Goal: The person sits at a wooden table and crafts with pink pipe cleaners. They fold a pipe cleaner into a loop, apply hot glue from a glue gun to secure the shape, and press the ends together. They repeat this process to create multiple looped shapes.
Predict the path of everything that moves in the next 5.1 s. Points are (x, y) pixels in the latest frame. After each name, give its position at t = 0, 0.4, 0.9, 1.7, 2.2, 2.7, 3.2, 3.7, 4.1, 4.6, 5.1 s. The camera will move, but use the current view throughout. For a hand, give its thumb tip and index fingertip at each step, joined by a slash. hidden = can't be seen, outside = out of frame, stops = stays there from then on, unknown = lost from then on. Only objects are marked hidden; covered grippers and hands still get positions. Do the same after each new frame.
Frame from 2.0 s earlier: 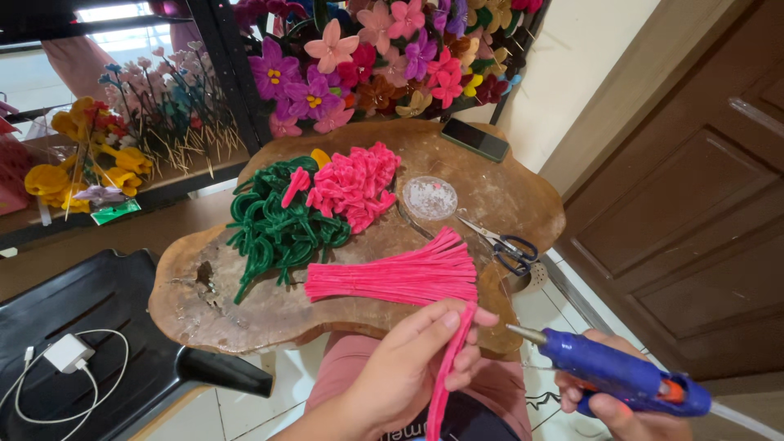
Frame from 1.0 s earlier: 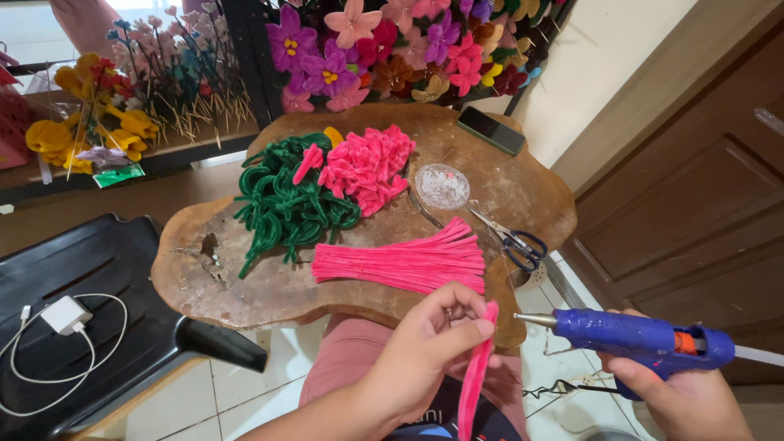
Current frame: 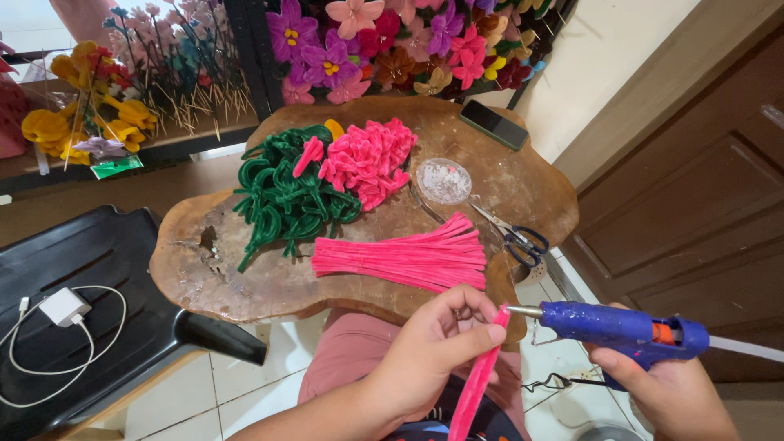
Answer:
blue hot glue gun: (622, 332) (613, 332) (606, 331) (606, 287) (509, 208) (487, 207) stops
folded pink pipe cleaner: (478, 374) (473, 371) (473, 369) (457, 362) (182, 263) (409, 328) (465, 352) (464, 361) (487, 359) (474, 354) (477, 360)
left hand: (504, 332)/(492, 322) (496, 325)/(486, 315) (493, 324)/(486, 311) (470, 308)/(462, 298) (117, 239)/(109, 244) (383, 283)/(374, 275) (443, 300)/(432, 295) (444, 308)/(430, 304) (462, 329)/(478, 313) (466, 332)/(477, 328) (470, 334)/(475, 331)
right hand: (598, 352)/(590, 334) (588, 354)/(578, 343) (581, 352)/(578, 352) (581, 304)/(576, 303) (502, 222)/(503, 209) (477, 230)/(490, 214) (479, 359)/(473, 333) (470, 398)/(458, 380) (494, 404)/(496, 382) (484, 410)/(477, 396) (488, 407)/(499, 391)

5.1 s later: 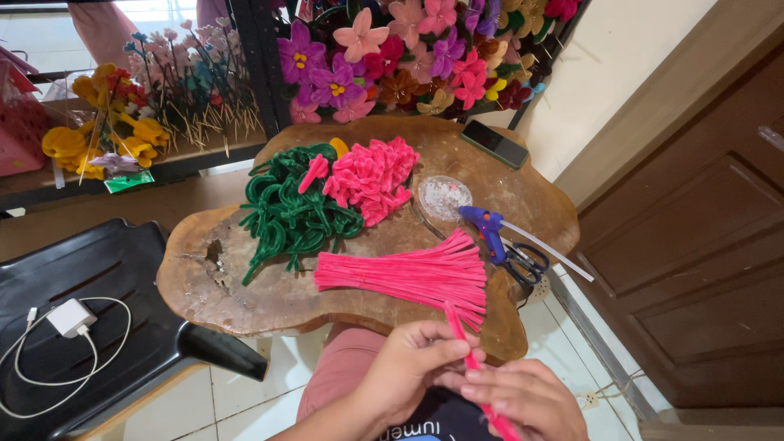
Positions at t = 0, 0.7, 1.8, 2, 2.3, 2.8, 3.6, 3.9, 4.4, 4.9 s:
folded pink pipe cleaner: (475, 371) (487, 355) (490, 363) (490, 368) (491, 370) (492, 371) (492, 385) (492, 386) (480, 371) (484, 356)
left hand: (468, 345)/(473, 343) (479, 353)/(481, 350) (481, 364)/(488, 357) (481, 367)/(486, 365) (483, 372)/(474, 376) (484, 372)/(473, 375) (489, 385)/(474, 387) (487, 385)/(472, 386) (504, 391)/(488, 370) (482, 368)/(470, 368)
right hand: (485, 418)/(496, 401) (496, 366)/(502, 359) (490, 368)/(505, 350) (491, 368)/(499, 349) (491, 362)/(498, 349) (491, 360)/(499, 349) (495, 374)/(493, 370) (495, 374)/(494, 372) (495, 360)/(496, 359) (492, 360)/(487, 346)

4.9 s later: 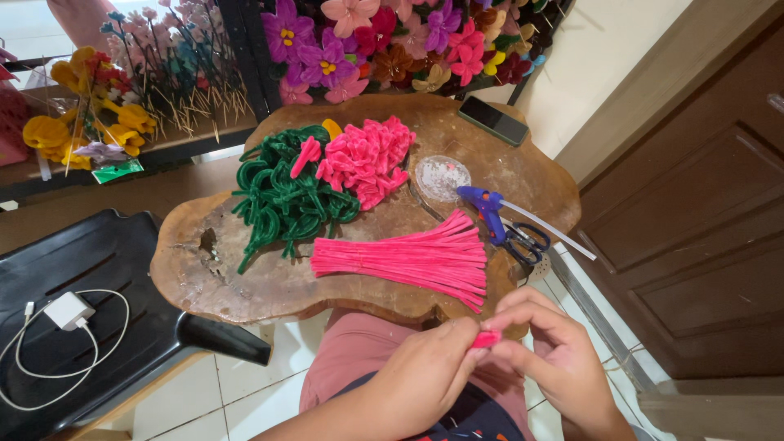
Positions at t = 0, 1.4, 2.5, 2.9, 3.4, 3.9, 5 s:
folded pink pipe cleaner: (484, 341) (486, 340) (484, 339) (486, 347) (476, 360) (477, 359) (488, 348)
left hand: (482, 352)/(470, 352) (482, 348)/(466, 359) (480, 348)/(465, 364) (484, 349)/(492, 381) (485, 355)/(490, 390) (485, 353)/(488, 390) (486, 350)/(478, 366)
right hand: (493, 345)/(487, 330) (512, 335)/(497, 325) (550, 315)/(541, 315) (539, 312)/(513, 318) (537, 317)/(515, 327) (510, 322)/(513, 325) (499, 341)/(493, 337)

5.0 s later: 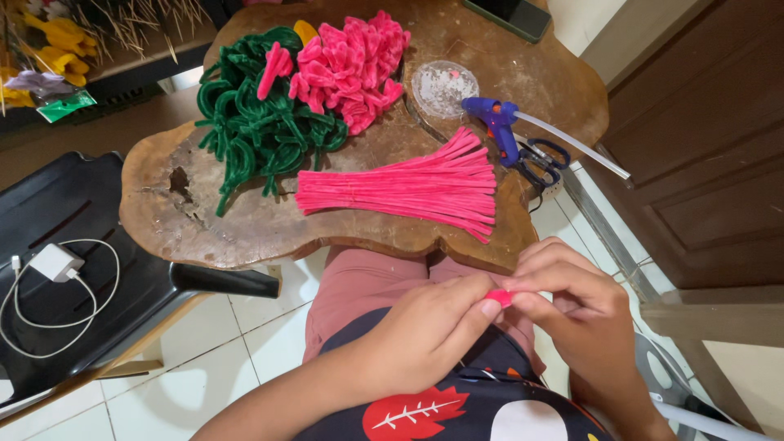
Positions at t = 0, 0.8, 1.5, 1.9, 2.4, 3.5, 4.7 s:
folded pink pipe cleaner: (497, 298) (497, 294) (489, 284) (474, 271) (465, 245) (505, 266) (507, 274)
left hand: (495, 304)/(486, 318) (499, 302)/(497, 317) (497, 297)/(469, 286) (503, 294)/(501, 277) (477, 267)/(493, 258) (491, 285)/(482, 298) (491, 294)/(479, 307)
right hand: (510, 288)/(503, 285) (509, 293)/(502, 286) (507, 285)/(504, 283) (506, 284)/(507, 277) (521, 272)/(512, 268) (521, 272)/(556, 237) (522, 268)/(548, 241)

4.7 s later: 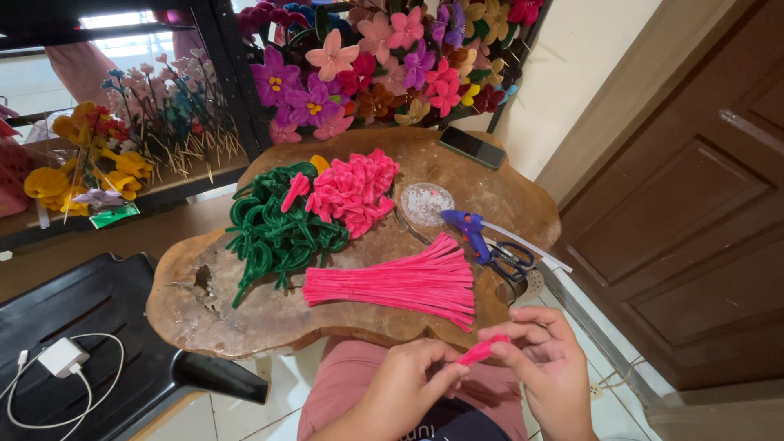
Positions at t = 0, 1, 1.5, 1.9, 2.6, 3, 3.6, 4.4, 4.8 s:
blue hot glue gun: (467, 225) (467, 225) (467, 225) (467, 225) (467, 225) (467, 225) (467, 225) (471, 227) (502, 211)
folded pink pipe cleaner: (481, 349) (458, 358) (464, 354) (462, 355) (454, 331) (448, 293) (444, 256) (427, 247) (427, 254)
left hand: (469, 367)/(461, 380) (466, 364)/(468, 351) (456, 358)/(458, 347) (461, 364)/(464, 345) (444, 317)/(457, 320) (442, 262)/(453, 266) (436, 241)/(440, 241) (418, 240)/(422, 232) (419, 245)/(420, 244)
right hand: (493, 344)/(511, 320) (486, 366)/(507, 347) (491, 365)/(507, 341) (490, 362)/(495, 354) (468, 350)/(472, 345) (457, 322)/(466, 317) (453, 271)/(456, 264) (463, 246)/(478, 240) (509, 222)/(503, 218)

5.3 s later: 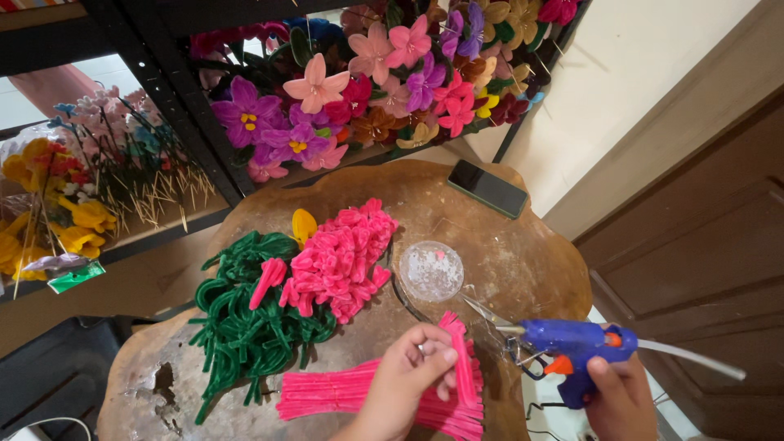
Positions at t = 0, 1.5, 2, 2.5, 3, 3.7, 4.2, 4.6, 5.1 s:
blue hot glue gun: (578, 344) (509, 311) (516, 312) (492, 254) (476, 254) (542, 303) (618, 403) (617, 399) (615, 397)
folded pink pipe cleaner: (463, 365) hidden hidden hidden hidden (447, 335) (486, 369) (485, 373) (489, 381)
left hand: (456, 353)/(452, 347) (435, 287)/(438, 285) (431, 288)/(436, 287) (430, 285)/(433, 288) (432, 282)/(433, 288) (446, 327)/(458, 311) (483, 362)/(491, 334) (482, 367)/(487, 344) (487, 372)/(497, 348)
right hand: (598, 361)/(589, 347) (509, 324)/(520, 300) (515, 325)/(527, 304) (490, 265)/(502, 246) (475, 263)/(491, 244) (549, 324)/(561, 277) (638, 433)/(674, 373) (631, 427)/(664, 380) (629, 419)/(653, 376)

